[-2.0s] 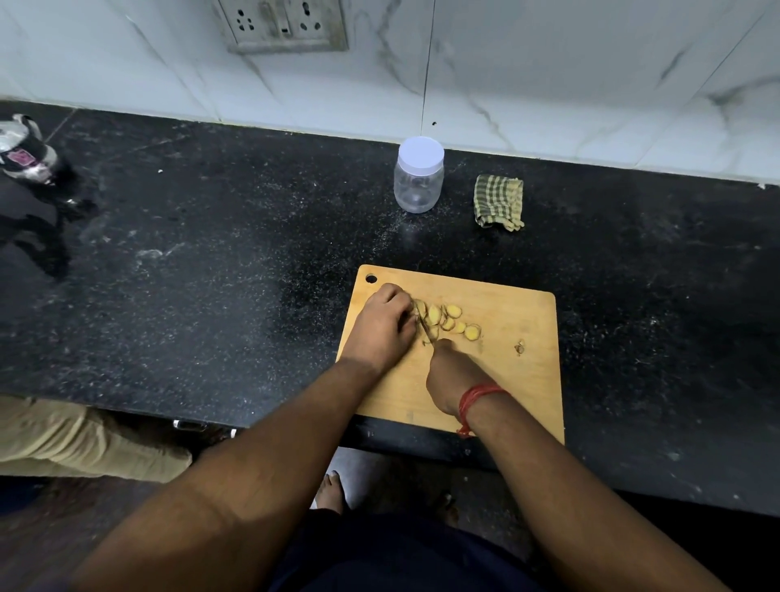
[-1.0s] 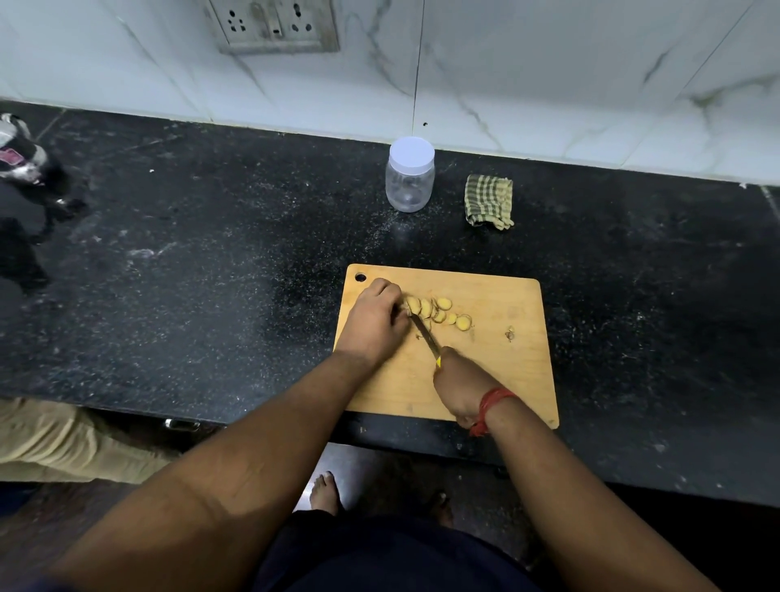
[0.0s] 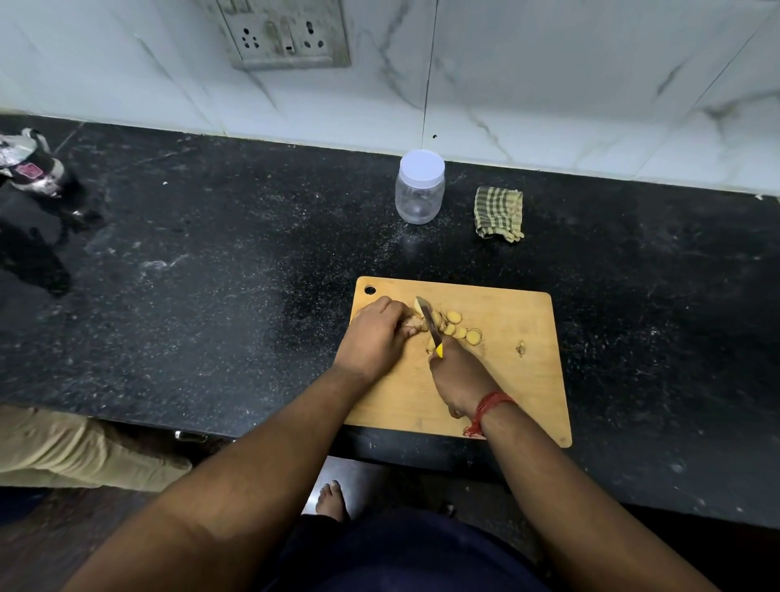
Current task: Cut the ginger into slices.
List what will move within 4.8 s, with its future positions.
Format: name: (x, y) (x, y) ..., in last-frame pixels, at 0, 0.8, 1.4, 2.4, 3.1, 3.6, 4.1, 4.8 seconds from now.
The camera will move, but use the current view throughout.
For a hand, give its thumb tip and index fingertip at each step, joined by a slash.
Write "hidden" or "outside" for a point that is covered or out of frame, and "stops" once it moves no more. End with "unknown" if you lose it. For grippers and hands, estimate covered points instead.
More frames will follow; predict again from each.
yellow-handled knife: (436, 341) (427, 338) (428, 337) (423, 329) (431, 347) (434, 352) (445, 360) (452, 361)
right hand: (436, 351)/(430, 339) (434, 363)/(428, 344) (436, 361)/(430, 341) (441, 359)/(430, 372) (444, 372)/(436, 356) (446, 376)/(438, 358) (440, 379)/(440, 378) (444, 378)/(455, 377)

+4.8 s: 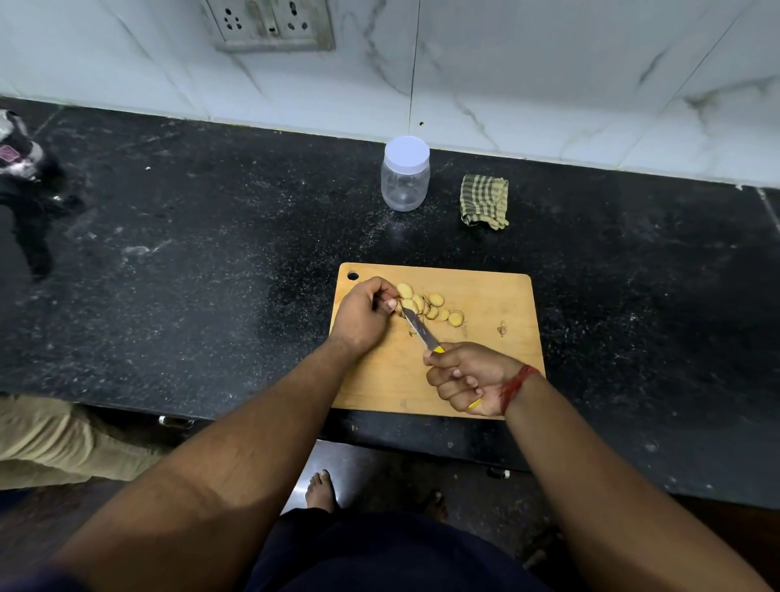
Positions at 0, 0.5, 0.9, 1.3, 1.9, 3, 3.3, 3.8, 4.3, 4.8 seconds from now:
yellow-handled knife: (433, 344) (430, 340) (419, 333) (418, 336) (423, 333) (436, 338) (427, 336) (420, 331) stops
piece of ginger root: (395, 304) (396, 305) (395, 306) (397, 308) (396, 309) (400, 315) (391, 319) (386, 306) (385, 303) (378, 291)
left hand: (391, 301)/(397, 300) (391, 302)/(395, 301) (391, 302)/(393, 302) (390, 302)/(390, 307) (392, 307)/(389, 310) (396, 310)/(402, 304) (387, 309)/(384, 314) (386, 303)/(387, 296) (398, 308)/(382, 307) (376, 289)/(369, 291)
right hand: (426, 361)/(435, 359) (427, 347)/(425, 340) (427, 347)/(421, 336) (428, 361)/(423, 344) (433, 356)/(428, 341) (434, 349)/(435, 346) (425, 347)/(427, 345) (415, 341)/(414, 339) stops

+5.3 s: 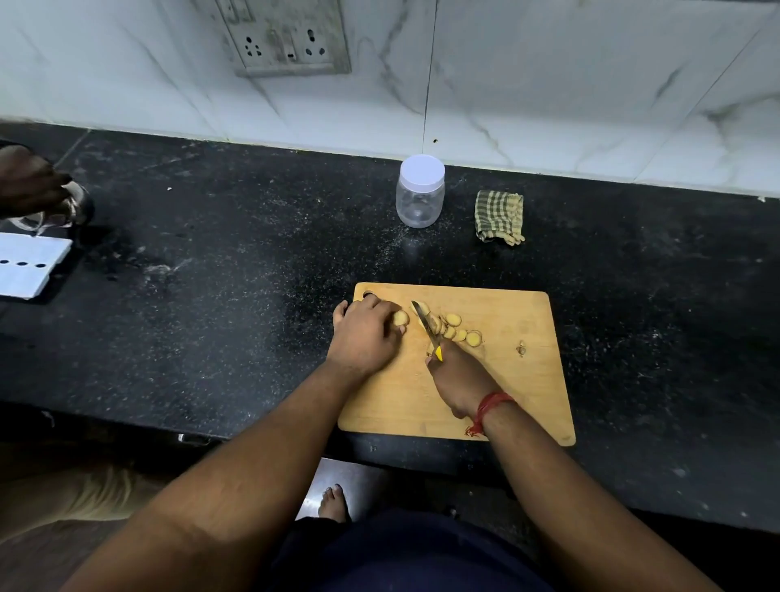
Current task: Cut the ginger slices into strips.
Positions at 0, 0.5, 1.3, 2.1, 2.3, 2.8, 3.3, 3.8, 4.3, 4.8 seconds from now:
yellow-handled knife: (435, 344) (482, 325) (507, 334) (507, 338) (510, 339) (506, 336) (509, 336) (515, 341) (513, 342) (490, 354)
stack of small ginger slices: (459, 333) (459, 333) (475, 339) (476, 338) (478, 340) (474, 343) (475, 339) (479, 343) (472, 344) (472, 344)
left hand: (400, 324)/(399, 308) (441, 339)/(438, 313) (476, 345)/(474, 321) (469, 340)/(465, 317) (478, 337)/(479, 323) (442, 334)/(441, 317) (472, 337)/(469, 322) (485, 346)/(476, 326) (478, 354)/(473, 329) (462, 349)/(458, 338)
right hand: (430, 352)/(427, 341) (473, 331)/(469, 335) (499, 344)/(493, 346) (498, 346)/(492, 352) (501, 348)/(496, 356) (497, 344)/(493, 352) (499, 344)/(494, 351) (506, 350)/(502, 358) (501, 352)/(498, 360) (486, 364)/(479, 364)

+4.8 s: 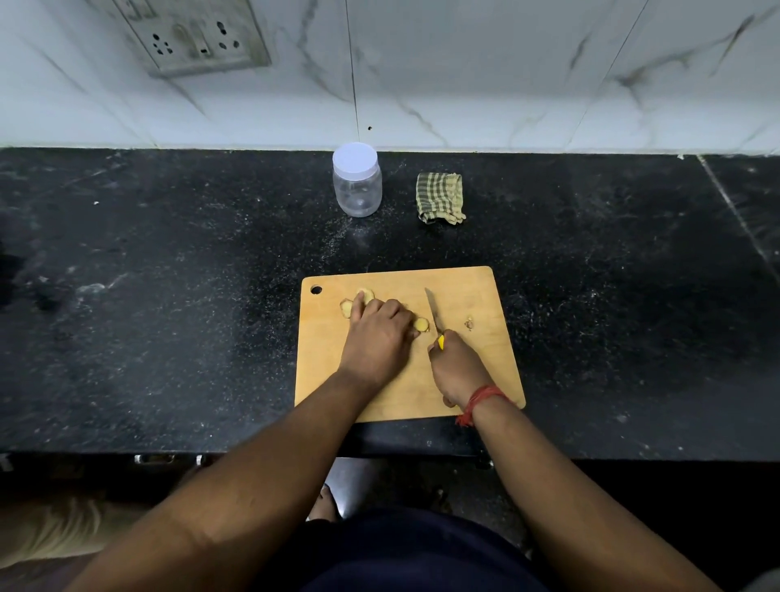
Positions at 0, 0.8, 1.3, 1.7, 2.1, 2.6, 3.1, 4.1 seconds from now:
yellow-handled knife: (439, 332) (439, 338) (439, 337) (434, 335) (435, 340) (442, 360) (444, 375) (436, 342)
left hand: (412, 330)/(408, 320) (421, 343)/(423, 323) (420, 352)/(425, 328) stops
right hand: (435, 342)/(430, 343) (437, 354)/(434, 352) (440, 356)/(437, 348) (438, 353)/(435, 344) (433, 362)/(434, 355) (448, 391)/(440, 373) (448, 400)/(439, 395) (443, 364)/(439, 353)

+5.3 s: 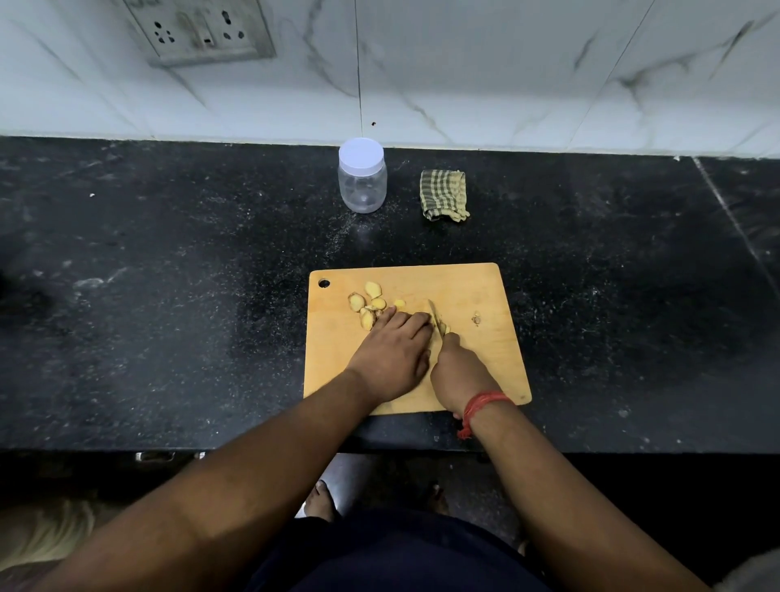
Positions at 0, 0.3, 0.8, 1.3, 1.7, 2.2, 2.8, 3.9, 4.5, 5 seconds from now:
yellow-handled knife: (441, 334) (441, 335) (441, 335) (445, 341) (450, 351) (449, 351) (446, 354) (455, 371) (454, 358) (457, 355)
right hand: (447, 357)/(448, 338) (447, 356)/(445, 341) (451, 359)/(453, 336) (455, 367)/(455, 337) (459, 384)/(457, 349) (459, 383)/(449, 355) (453, 388)/(455, 354) (464, 399)/(445, 382) (462, 383)/(455, 368) (464, 379)/(457, 370)

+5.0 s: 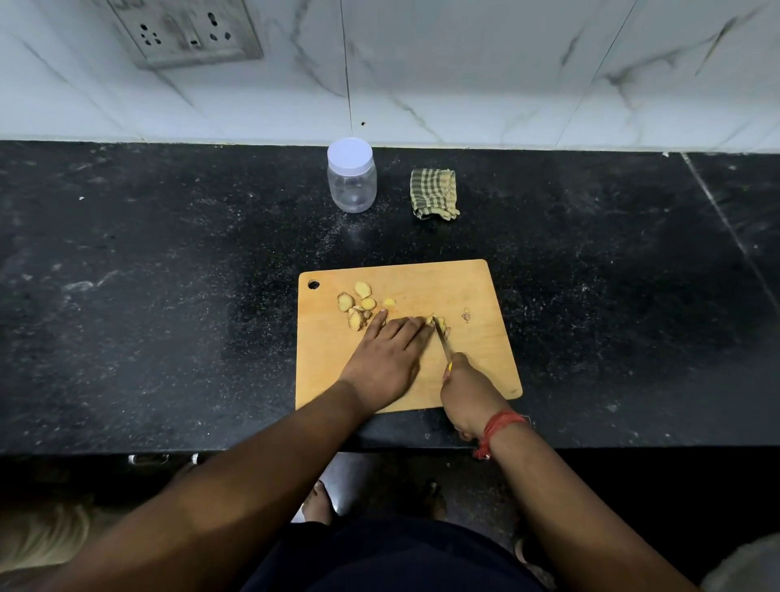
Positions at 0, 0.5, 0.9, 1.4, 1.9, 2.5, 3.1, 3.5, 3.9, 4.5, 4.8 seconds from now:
yellow-handled knife: (447, 353) (455, 349) (452, 345) (444, 341) (435, 334) stops
stack of large ginger slices: (362, 305) (362, 305) (362, 305) (377, 316) (377, 317) (378, 319) (383, 311) (378, 320) (381, 322) (392, 321) (385, 320)
left hand: (414, 358)/(426, 323) (416, 357)/(421, 321) (415, 356)/(417, 324) (373, 329)/(374, 305) (379, 331)/(373, 315) (382, 341)/(369, 322) (393, 307)/(386, 311) (373, 306)/(374, 297) (386, 334)/(378, 310) (401, 333)/(391, 310) (389, 330)/(382, 308)
right hand: (454, 377)/(448, 367) (458, 370)/(452, 360) (457, 366)/(451, 358) (445, 357)/(434, 360) (433, 351)/(424, 348) (433, 348)/(425, 349) (434, 346)/(426, 347) (435, 345)/(426, 346) (430, 339)/(421, 336) (432, 344)/(426, 346) (433, 348)/(426, 348)

